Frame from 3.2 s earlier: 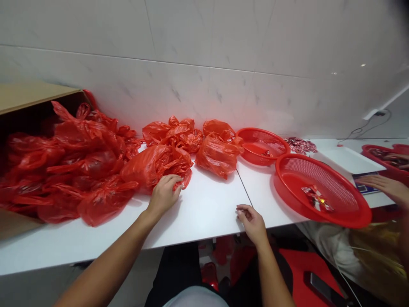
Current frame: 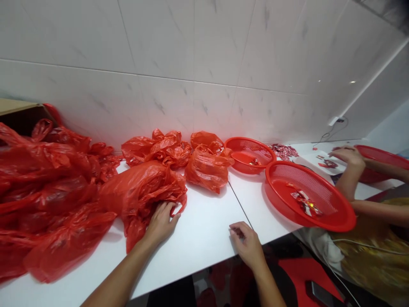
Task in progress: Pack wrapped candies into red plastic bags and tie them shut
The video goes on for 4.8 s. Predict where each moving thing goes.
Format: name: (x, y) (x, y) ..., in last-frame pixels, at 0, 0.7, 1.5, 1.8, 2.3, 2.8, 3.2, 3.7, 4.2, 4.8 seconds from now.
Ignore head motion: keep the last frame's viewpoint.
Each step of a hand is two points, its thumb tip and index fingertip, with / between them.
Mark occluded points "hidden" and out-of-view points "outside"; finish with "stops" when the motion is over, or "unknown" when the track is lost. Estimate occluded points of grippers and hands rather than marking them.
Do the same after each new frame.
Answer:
large red bag stuffed with empty bags: (142, 193) (143, 193) (139, 199) (145, 199) (146, 200) (157, 193) (156, 196) (122, 199) (130, 195) (130, 195)
thin red plastic bag: hidden hidden hidden hidden (182, 214) (194, 206) (200, 220) (184, 216) (213, 220) (205, 212)
left hand: (177, 213)/(177, 208) (177, 214)/(177, 208) (183, 213)/(182, 214) (179, 219)/(179, 221) (173, 213)/(176, 210) (168, 191)/(170, 182) (194, 206)/(198, 203) (166, 185)/(164, 177) (203, 224)/(208, 217) (203, 239)/(209, 225)
right hand: (233, 231)/(230, 230) (232, 231)/(229, 230) (186, 232)/(187, 200) (180, 227)/(177, 204) (185, 223)/(183, 223) (218, 216)/(215, 220) (206, 231)/(208, 237) (229, 242)/(225, 247) (250, 227)/(247, 226) (247, 224)/(244, 226)

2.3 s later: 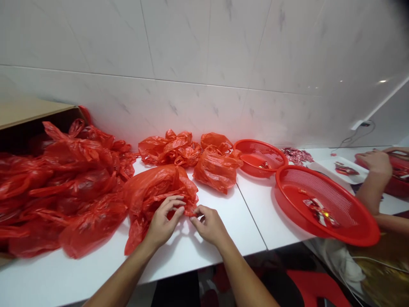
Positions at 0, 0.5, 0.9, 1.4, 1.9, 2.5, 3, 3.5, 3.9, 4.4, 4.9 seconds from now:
large red bag stuffed with empty bags: (158, 193) (168, 187) (168, 190) (138, 191) (144, 187) stops
thin red plastic bag: (190, 209) (202, 202) (207, 217) (192, 212) (220, 218) (211, 210) (212, 209) (211, 209) (218, 210) (219, 213) (220, 217)
left hand: (182, 207)/(185, 205) (178, 187)/(180, 179) (202, 202)/(206, 200) (176, 181)/(175, 174) (209, 221)/(215, 214) (209, 236)/(215, 222) (210, 236)/(215, 222) (209, 236)/(214, 223) (203, 212)/(202, 213) (193, 195)/(193, 195) (193, 187)/(191, 180)
right hand: (192, 218)/(191, 218) (225, 214)/(222, 218) (212, 228)/(214, 234) (234, 240)/(230, 245) (256, 229)/(253, 227) (253, 226)/(250, 227) (254, 224)/(250, 225) (253, 224)/(249, 225) (259, 222)/(254, 224) (272, 227)/(268, 228) (276, 225)/(271, 227)

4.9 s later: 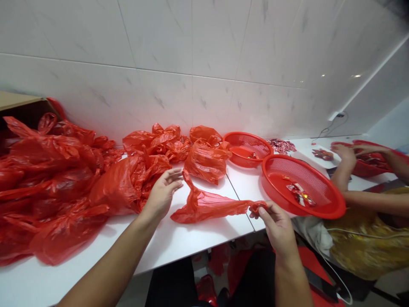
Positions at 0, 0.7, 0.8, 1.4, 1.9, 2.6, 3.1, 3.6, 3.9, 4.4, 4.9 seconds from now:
thin red plastic bag: (208, 206) (216, 204) (215, 203) (213, 208) (214, 208) (217, 202) (216, 210) (213, 214) (212, 212) (214, 210) (215, 209)
large red plastic colander: (302, 187) (302, 187) (302, 187) (302, 187) (302, 187) (299, 188) (242, 164) (238, 161) (236, 160) (234, 167) (294, 185)
bunch of wrapped candies: (300, 194) (300, 194) (300, 194) (300, 194) (300, 194) (299, 196) (245, 181) (237, 186) (232, 188) (214, 207) (213, 207)
left hand: (180, 180)/(178, 173) (205, 218)/(201, 200) (204, 218)/(200, 195) (206, 222)/(206, 196) (204, 221)/(210, 202) (202, 218)/(209, 200) (204, 226)/(208, 209) (204, 224)/(203, 209) (204, 221)/(203, 202) stops
right hand: (259, 209)/(255, 211) (255, 214)/(256, 221) (256, 212)/(257, 218) (218, 213)/(216, 205) (225, 214)/(227, 199) (300, 211)/(298, 208) (252, 198)/(248, 196) unknown

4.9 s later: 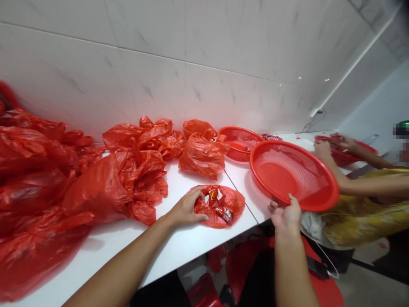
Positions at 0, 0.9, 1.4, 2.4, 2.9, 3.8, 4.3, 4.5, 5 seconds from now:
thin red plastic bag: (219, 206) (217, 205) (215, 203) (214, 198) (214, 198) (216, 202) (212, 203) (212, 201) (232, 237)
bunch of wrapped candies: (216, 204) (216, 204) (216, 203) (217, 197) (219, 199) (224, 206) hidden hidden hidden
left hand: (207, 219)/(204, 202) (208, 213)/(204, 201) (193, 193)/(193, 188) (181, 175)/(180, 174) (180, 174)/(175, 169) (192, 187)/(186, 171) (184, 167)/(177, 146) (184, 168)/(177, 148) (250, 202)/(258, 202)
right hand: (287, 194)/(282, 194) (234, 201)/(241, 187) (239, 201)/(244, 194) (248, 183)/(243, 187) (252, 186)/(252, 176) (257, 202)/(254, 200) (264, 189)/(267, 189) (267, 191)/(274, 202) (220, 223)/(218, 206)

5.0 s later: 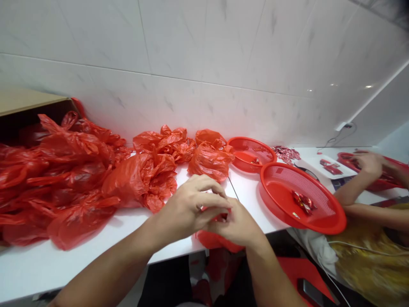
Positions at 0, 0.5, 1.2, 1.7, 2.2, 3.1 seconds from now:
thin red plastic bag: (219, 236) (221, 225) (205, 231) (212, 213) (235, 205) (11, 140)
left hand: (226, 206)/(233, 207) (220, 219)/(219, 200) (214, 201)/(216, 206) (187, 206)/(188, 210) (182, 228)/(187, 214) (176, 236)/(179, 230)
right hand: (205, 220)/(207, 207) (223, 193)/(215, 207) (222, 207)/(216, 195) (239, 224)/(238, 216) (243, 211)/(241, 212) (212, 188)/(212, 183)

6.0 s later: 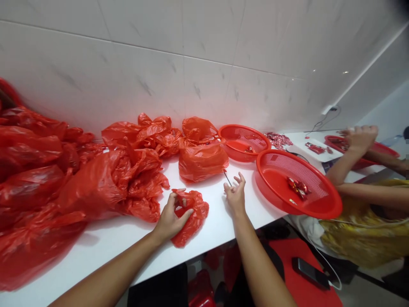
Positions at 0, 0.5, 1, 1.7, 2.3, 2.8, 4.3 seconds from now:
large red plastic colander: (298, 184) (298, 184) (298, 184) (298, 184) (298, 184) (298, 184) (240, 168)
thin red plastic bag: (190, 215) (191, 219) (201, 216) (205, 216) (207, 206) (210, 217) (214, 223)
bunch of wrapped candies: (298, 188) (298, 188) (298, 188) (298, 188) (298, 188) (298, 188) (253, 174)
left hand: (190, 208)/(185, 193) (195, 225)/(196, 214) (193, 215)/(193, 202) (189, 225)/(186, 225) (200, 229)/(199, 227) (203, 235)/(200, 241) (196, 227)/(203, 206)
right hand: (226, 184)/(239, 173) (197, 211)/(198, 206) (240, 199)/(231, 210) (258, 209)/(238, 195) (247, 222)/(242, 212) (218, 216)/(216, 214) (273, 220)/(261, 209)

